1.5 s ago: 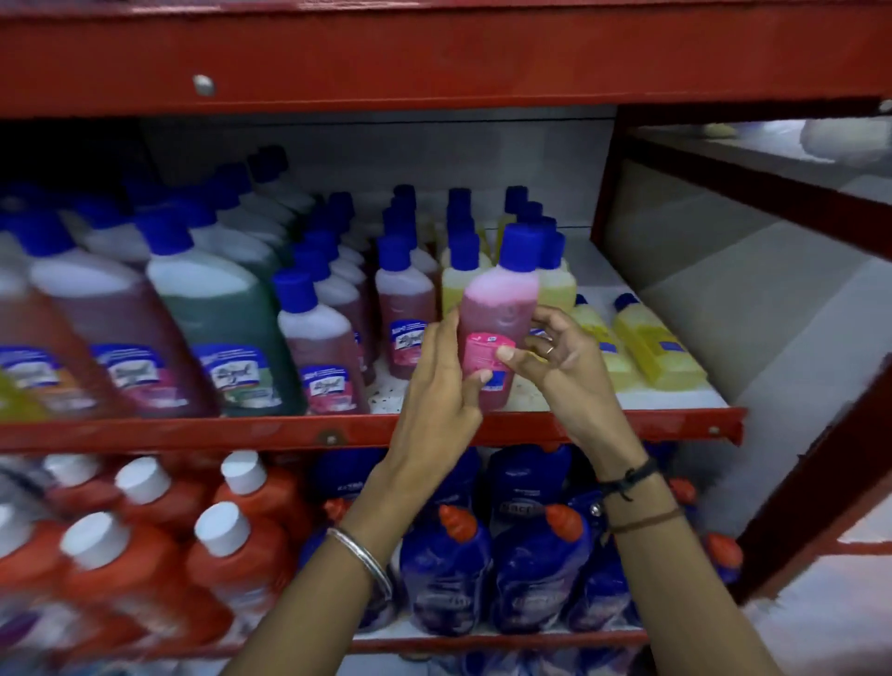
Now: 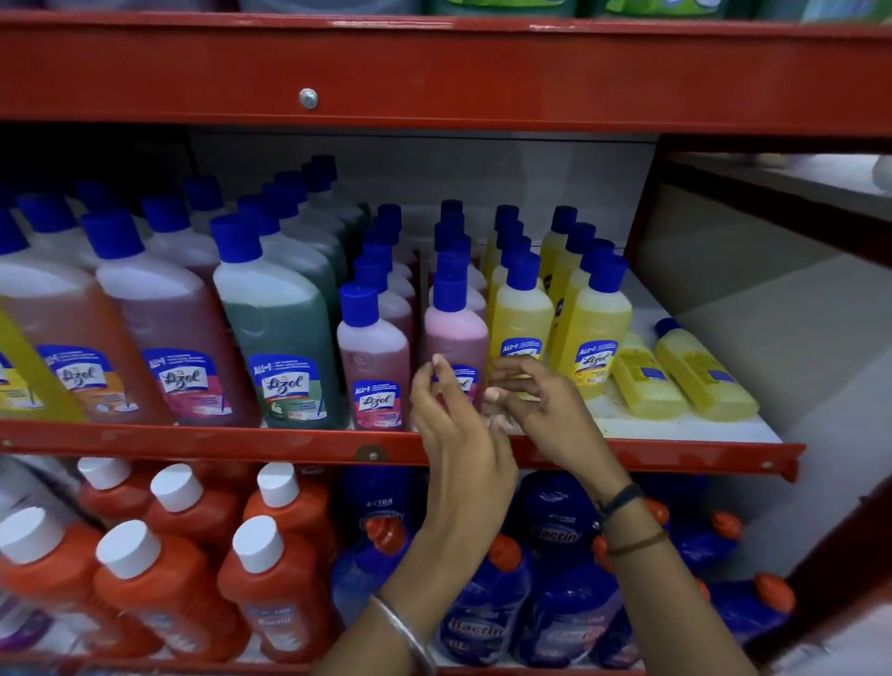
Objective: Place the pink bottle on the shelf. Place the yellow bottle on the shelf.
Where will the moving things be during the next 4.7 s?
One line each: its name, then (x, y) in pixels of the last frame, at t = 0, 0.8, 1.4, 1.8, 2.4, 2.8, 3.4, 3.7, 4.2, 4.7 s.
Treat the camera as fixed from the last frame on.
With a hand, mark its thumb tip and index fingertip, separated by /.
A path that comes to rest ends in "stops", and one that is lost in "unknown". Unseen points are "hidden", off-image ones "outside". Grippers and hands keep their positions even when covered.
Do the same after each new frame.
small yellow Lizol bottle: (643, 375) (633, 366) (613, 328) (529, 348) (534, 356) stops
small yellow Lizol bottle: (702, 372) (702, 372) (702, 372) (702, 372) (702, 372) (702, 372) (705, 370) (710, 366) (632, 357) (630, 359)
left hand: (490, 414)/(443, 352) (658, 392)/(651, 385) (595, 402)/(581, 328) (509, 414)/(508, 350) (496, 426)/(523, 389) (515, 429)/(501, 362) (697, 387)/(681, 368) (708, 398)/(678, 378) (611, 412)/(605, 365) (610, 410)/(619, 403)
right hand: (488, 390)/(488, 365) (656, 385)/(665, 407) (617, 379)/(618, 357) (536, 400)/(562, 366) (514, 410)/(524, 375) (526, 398)/(535, 366) (723, 375)/(738, 388) (713, 382)/(711, 391) (629, 407)/(640, 372) (621, 394)/(617, 374)

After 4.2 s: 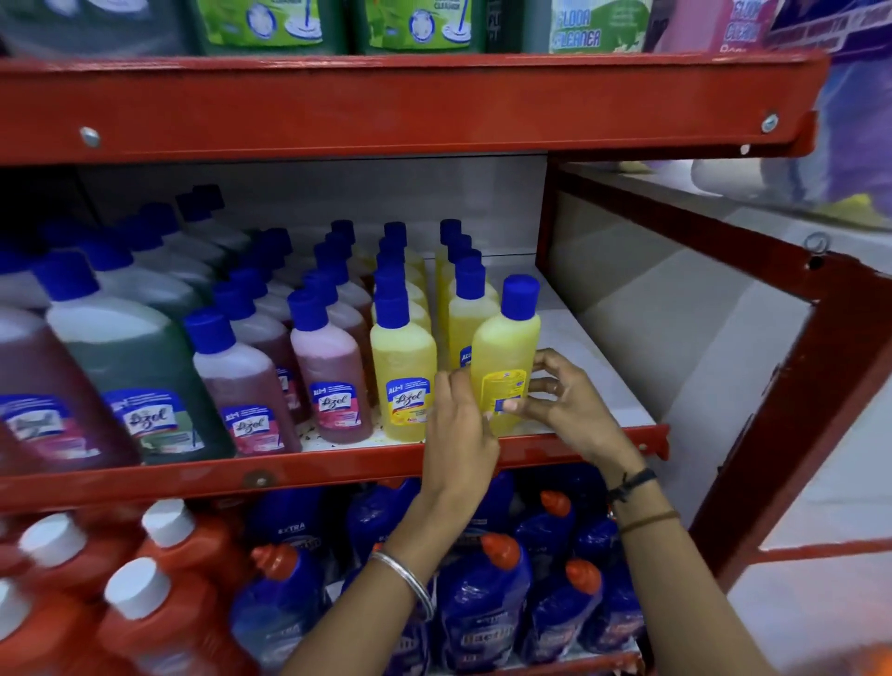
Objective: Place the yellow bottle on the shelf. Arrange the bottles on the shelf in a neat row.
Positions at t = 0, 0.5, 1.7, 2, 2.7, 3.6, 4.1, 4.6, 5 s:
small yellow Lizol bottle: (505, 358) (494, 360) (490, 372) stops
left hand: (485, 412)/(476, 368) (476, 412)/(487, 404) (402, 421)/(378, 377) (414, 426)/(375, 370) (364, 450)/(348, 392) (269, 407)/(295, 392) (158, 438)/(188, 410) (47, 445)/(100, 409) (63, 425)/(99, 394)
right hand: (501, 406)/(510, 372) (483, 395)/(484, 375) (488, 422)/(496, 385) (403, 404)/(431, 365) (413, 414)/(430, 375) (326, 421)/(359, 386) (245, 449)/(280, 404) (194, 461)/(198, 435) (80, 437)/(171, 415)

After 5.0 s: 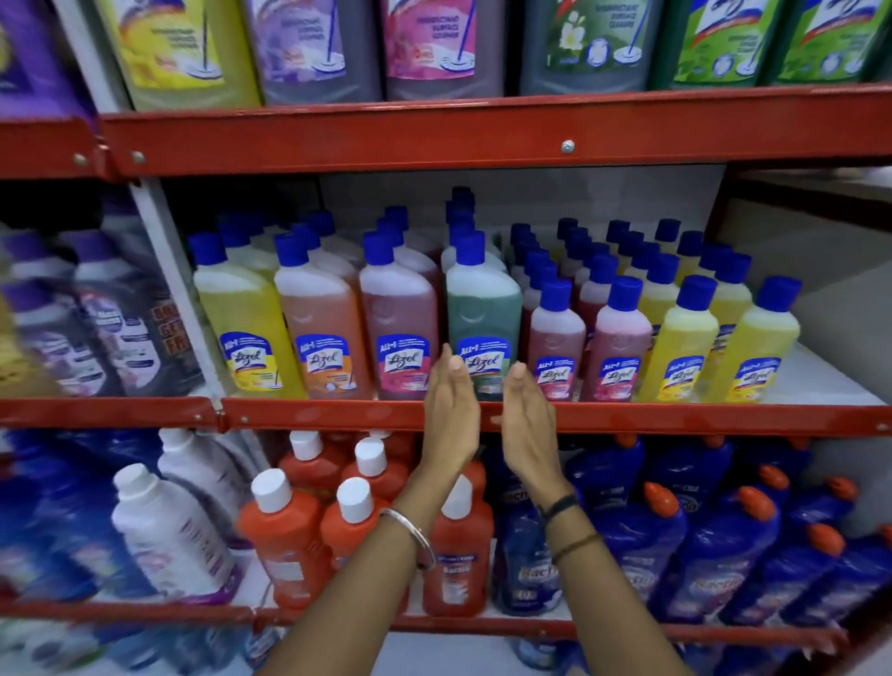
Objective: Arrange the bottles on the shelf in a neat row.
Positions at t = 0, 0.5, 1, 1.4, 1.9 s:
left hand: (454, 358)/(447, 342) (368, 353)/(369, 345) (276, 348)/(294, 342) (261, 345)/(303, 360) (210, 352)/(220, 346)
right hand: (513, 360)/(496, 362) (406, 352)/(430, 349) (328, 366)/(357, 354) (301, 348)/(338, 365) (225, 356)/(269, 356)

